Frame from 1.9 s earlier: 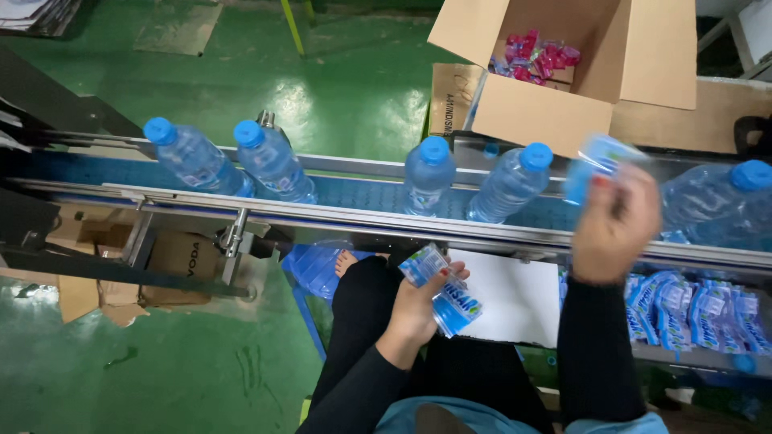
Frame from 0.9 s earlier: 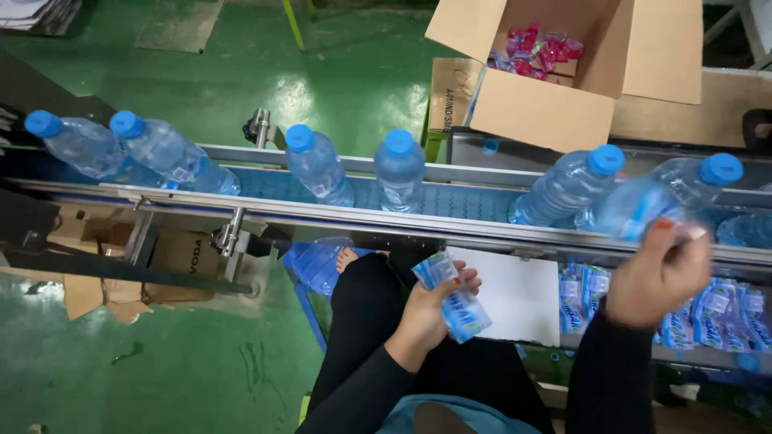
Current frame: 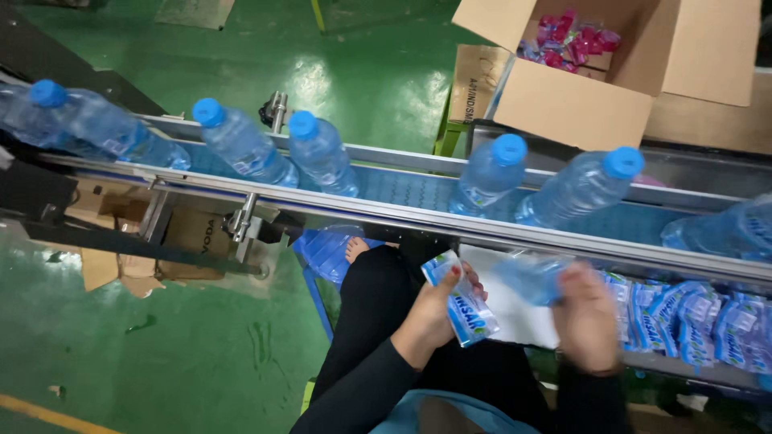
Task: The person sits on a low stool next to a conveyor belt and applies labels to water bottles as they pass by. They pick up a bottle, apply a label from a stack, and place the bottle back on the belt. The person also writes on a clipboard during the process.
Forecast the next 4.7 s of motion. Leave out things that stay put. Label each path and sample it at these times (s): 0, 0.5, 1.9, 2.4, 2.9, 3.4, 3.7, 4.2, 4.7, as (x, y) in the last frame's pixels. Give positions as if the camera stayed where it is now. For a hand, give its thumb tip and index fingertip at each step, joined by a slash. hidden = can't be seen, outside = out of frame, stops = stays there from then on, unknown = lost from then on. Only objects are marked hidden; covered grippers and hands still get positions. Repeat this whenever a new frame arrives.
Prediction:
stack of blue bottle labels: (461, 298) (453, 299) (479, 314) (462, 317) (449, 315) (449, 327) (434, 347) (444, 354) (452, 354)
blue sleeve label: (531, 277) (513, 195) (535, 209) stops
blue sleeve label: hidden hidden outside (770, 245) stops
blue sleeve label: hidden hidden hidden hidden hidden hidden hidden (474, 353) outside
left hand: (462, 277)/(468, 273) (465, 281)/(466, 276) (493, 301)/(495, 291) (474, 305)/(477, 293) (461, 301)/(464, 290) (460, 314)/(462, 303) (453, 331)/(448, 324) (451, 336)/(453, 327) (462, 342)/(462, 325)
right hand: (565, 285)/(558, 284) (501, 207)/(579, 176) outside outside unknown

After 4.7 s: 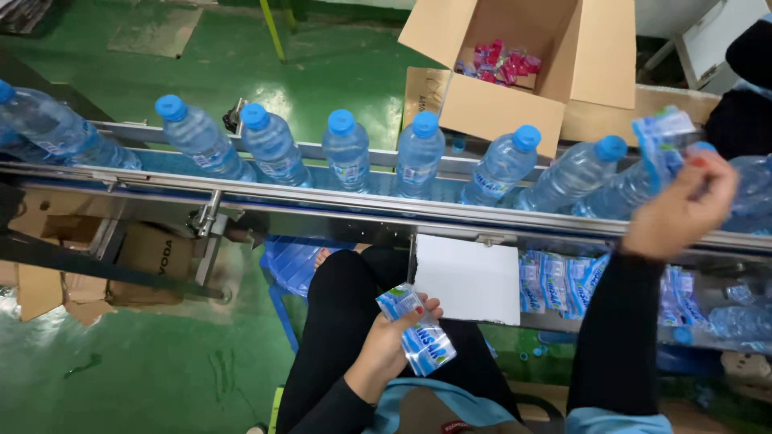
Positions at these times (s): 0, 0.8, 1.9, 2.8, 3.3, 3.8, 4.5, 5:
stack of blue bottle labels: (416, 329) (397, 307) (387, 307) (399, 309) (396, 309) (388, 285) (359, 290) (333, 297)
blue sleeve label: (665, 145) (556, 190) hidden hidden hidden hidden hidden hidden
blue sleeve label: hidden (427, 311) (461, 180) (445, 178) stops
blue sleeve label: hidden hidden hidden (566, 157) (531, 128) (381, 267) (340, 219) (222, 173)
left hand: (424, 316)/(424, 304) (413, 293)/(413, 290) (382, 292)/(392, 280) (402, 292)/(403, 287) (400, 294)/(402, 287) (416, 279)/(403, 262) (354, 272)/(360, 265) (328, 278)/(329, 273)
right hand: (702, 169)/(695, 167) (422, 316)/(426, 317) (459, 197)/(525, 165) (546, 176)/(582, 169) (542, 156)/(534, 153) (422, 266)/(426, 267) (428, 199)/(427, 209) (316, 153)/(354, 112)

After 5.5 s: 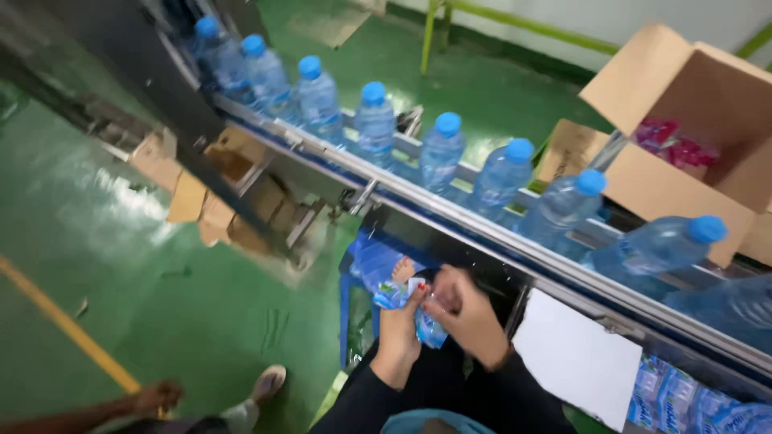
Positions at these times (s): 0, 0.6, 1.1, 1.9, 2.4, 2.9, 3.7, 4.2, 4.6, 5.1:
stack of blue bottle labels: (410, 311) (426, 320) (401, 306) (384, 297) (422, 305) (411, 308) (408, 317) (410, 321) (409, 322) (450, 325)
blue sleeve label: (421, 293) (527, 174) (450, 268) hidden hidden hidden hidden hidden hidden hidden
blue sleeve label: hidden hidden hidden hidden (587, 168) (440, 134) stops
blue sleeve label: hidden hidden hidden hidden hidden hidden hidden hidden (446, 322) outside
left hand: (427, 294)/(414, 276) (426, 298)/(428, 293) (400, 291)/(398, 285) (386, 281)/(380, 274) (424, 293)/(426, 282) (412, 293)/(413, 286) (414, 300)/(417, 298) (412, 301)/(413, 301) (414, 305)/(414, 302) (452, 312)/(454, 303)
right hand: (438, 301)/(446, 278) (547, 167)/(546, 177) (461, 271)/(450, 283) (390, 247)/(409, 219) (571, 196)/(562, 203) (451, 230)/(503, 200) (414, 318)/(417, 306) (417, 322)/(419, 308) (422, 327)/(429, 325) (710, 250)/(697, 273)

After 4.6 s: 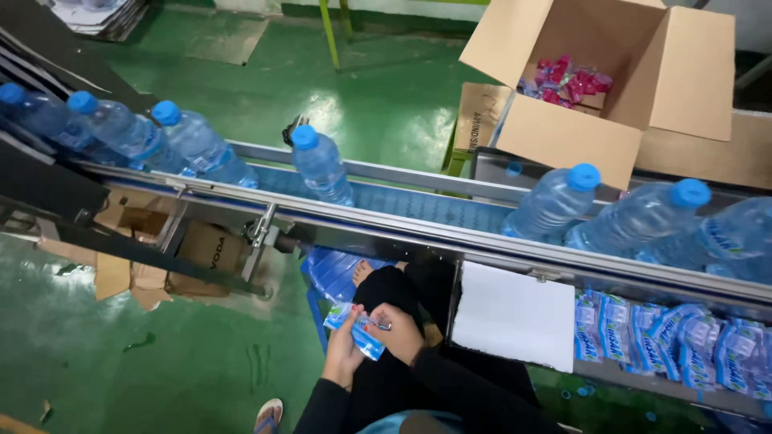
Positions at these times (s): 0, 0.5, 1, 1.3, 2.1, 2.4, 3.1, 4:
stack of blue bottle labels: (356, 330) (393, 323) (382, 324) (376, 317) (361, 326) (353, 326) (389, 331) (391, 323)
blue sleeve label: (372, 328) (503, 196) (372, 227) (179, 254) stops
blue sleeve label: hidden hidden hidden (358, 328) (315, 244) (254, 252) stops
blue sleeve label: hidden hidden hidden hidden hidden (376, 335) (576, 183) (447, 203)
left hand: (359, 311)/(359, 308) (390, 310)/(393, 299) (384, 301)/(387, 292) (385, 295)/(383, 290) (368, 305)/(368, 300) (369, 306)/(365, 304) (390, 314)/(393, 308) (392, 304)/(393, 296)
right hand: (367, 332)/(374, 329) (571, 195)/(570, 218) (432, 220)/(494, 179) (400, 324)/(404, 313) (403, 204)/(447, 154) (377, 332)/(388, 310) (573, 199)/(604, 196) (452, 229)/(511, 193)

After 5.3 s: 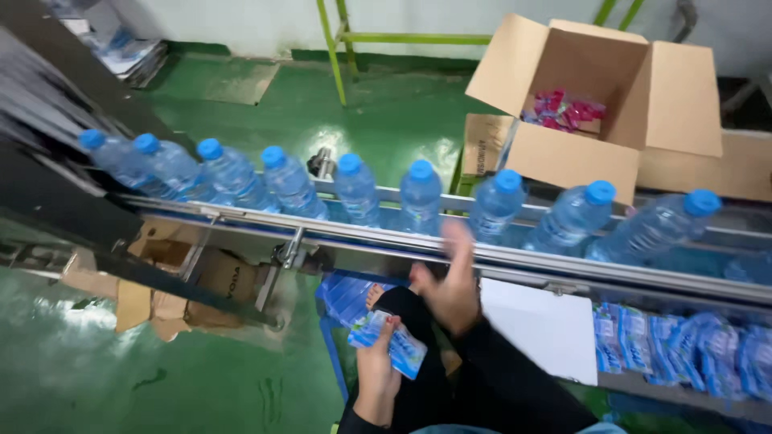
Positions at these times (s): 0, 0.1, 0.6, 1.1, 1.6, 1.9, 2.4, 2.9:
stack of blue bottle labels: (388, 344) (388, 343) (408, 349) (401, 355) (412, 358) (411, 356) (416, 355) (410, 359)
blue sleeve label: hidden hidden (685, 204) (587, 224) stops
left hand: (393, 328)/(387, 323) (398, 327)/(390, 322) (404, 329)/(407, 327) (401, 344)/(399, 334) (412, 339)/(420, 332) (411, 337)/(419, 332) (416, 336)/(424, 332) (411, 340)/(418, 334)
right hand: (416, 276)/(446, 240) (407, 334)/(417, 312) (677, 227)/(668, 244) (530, 284)/(583, 265) (487, 336)/(486, 331) (486, 335)/(484, 331) (459, 353)/(468, 313) (466, 345)/(470, 313)

